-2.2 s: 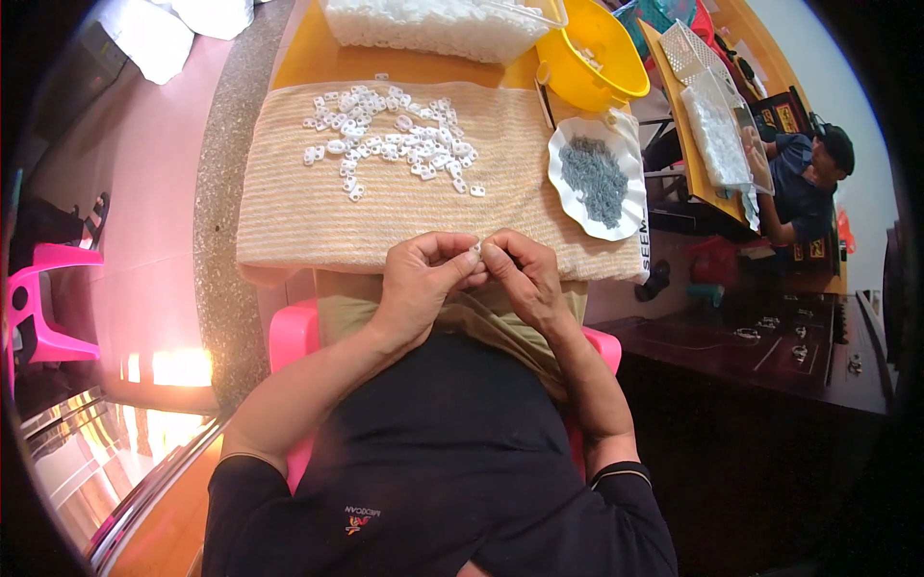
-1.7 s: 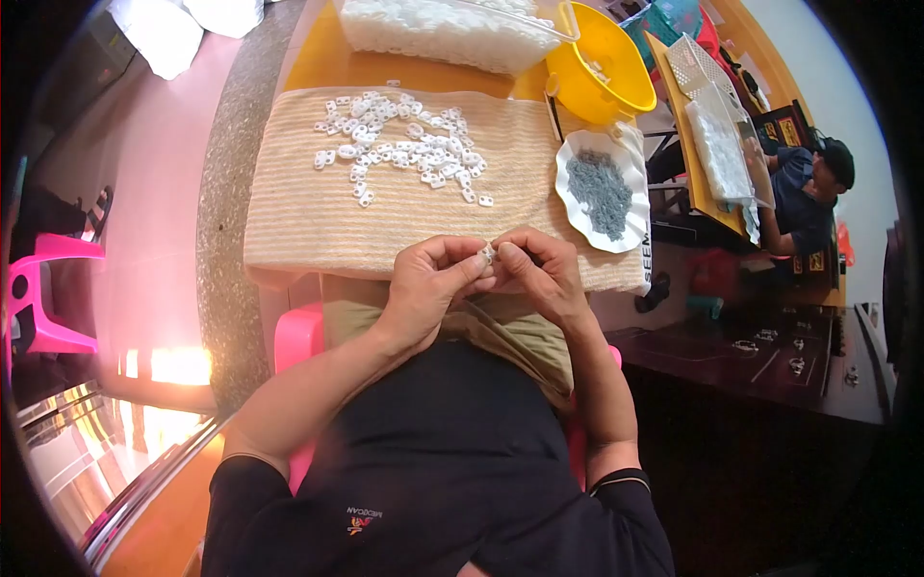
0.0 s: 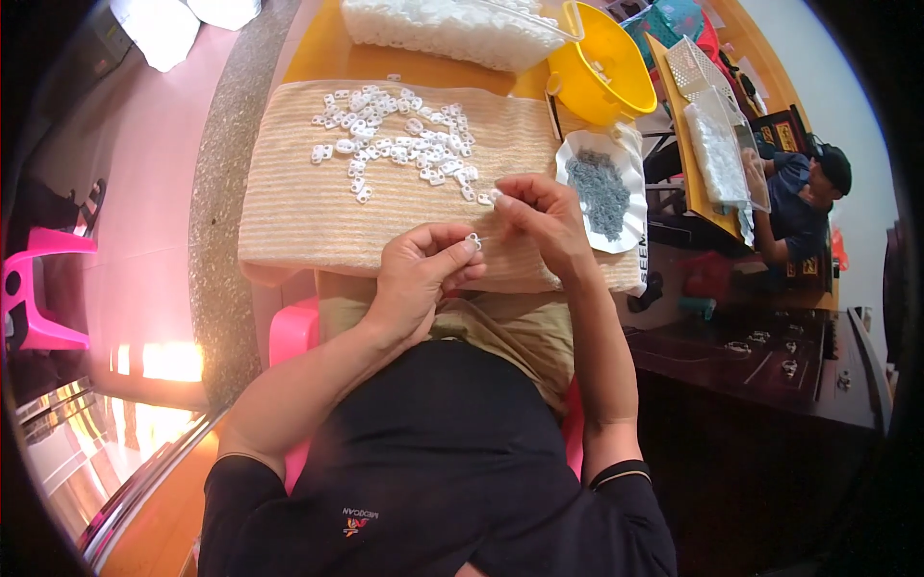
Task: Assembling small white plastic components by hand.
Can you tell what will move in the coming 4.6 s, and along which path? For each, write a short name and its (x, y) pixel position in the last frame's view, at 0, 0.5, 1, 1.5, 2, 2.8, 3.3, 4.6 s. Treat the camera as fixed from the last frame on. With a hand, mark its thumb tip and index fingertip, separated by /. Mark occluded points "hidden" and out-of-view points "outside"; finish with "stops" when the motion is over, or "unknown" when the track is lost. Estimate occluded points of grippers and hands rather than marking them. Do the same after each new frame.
small white plastic cover with holes: (494, 193) (481, 235) (484, 238) hidden hidden (499, 237) (496, 241) (490, 247)
right hand: (501, 198)/(497, 186) (494, 242)/(483, 226) (491, 250)/(484, 231) (512, 240)/(507, 226) (504, 240)/(502, 228) (501, 250)/(498, 226) (499, 253)/(492, 228) (495, 258)/(487, 233)

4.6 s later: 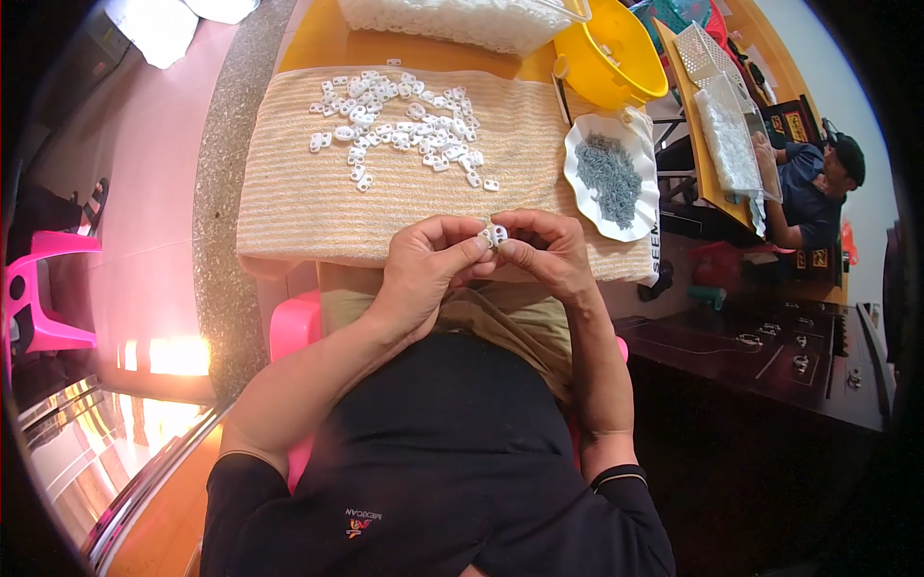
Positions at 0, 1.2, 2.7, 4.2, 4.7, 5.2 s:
small white plastic housing: (491, 185) (491, 185) (491, 185) (491, 185) (488, 208) (485, 231)
left hand: (481, 240)/(486, 233) (480, 245)/(485, 239) (487, 251)/(483, 246) (497, 253)/(497, 249) (492, 250)/(492, 248) (474, 230)/(481, 232)
right hand: (502, 247)/(494, 221) (502, 252)/(493, 228) (509, 261)/(492, 236) (621, 89)/(625, 72) (493, 194)/(496, 182) (492, 231)/(494, 227)

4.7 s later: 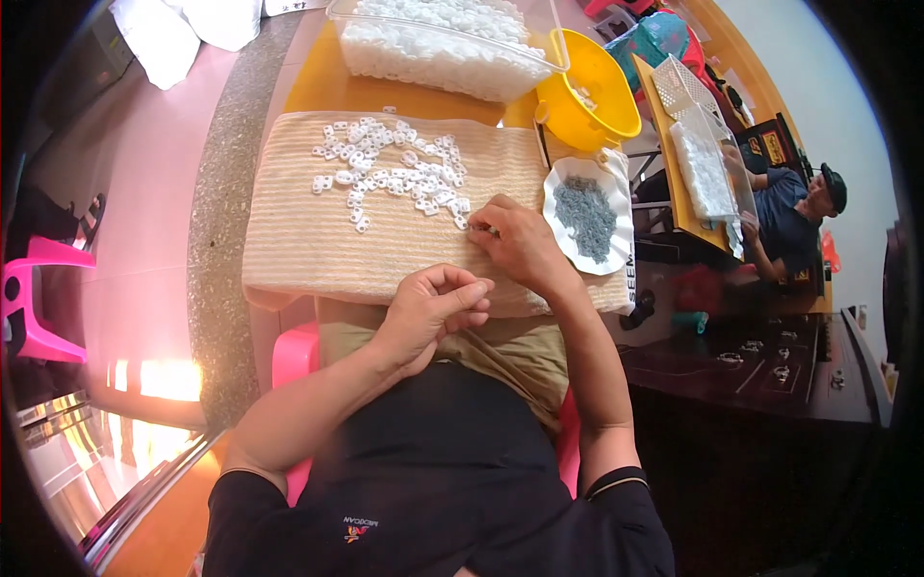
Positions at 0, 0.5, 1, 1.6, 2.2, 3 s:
small white plastic housing: (475, 248) (472, 270) (478, 279) (485, 290) stops
left hand: (477, 287)/(478, 285) (462, 269)/(467, 270) (468, 276)/(473, 278) (475, 283)/(477, 287) (475, 286)/(477, 290) (476, 290)/(479, 291)
right hand: (479, 235)/(481, 224) (478, 269)/(479, 266) (480, 288)/(480, 280) (563, 254)/(582, 232) (559, 254)/(577, 237) (559, 261)/(576, 245)

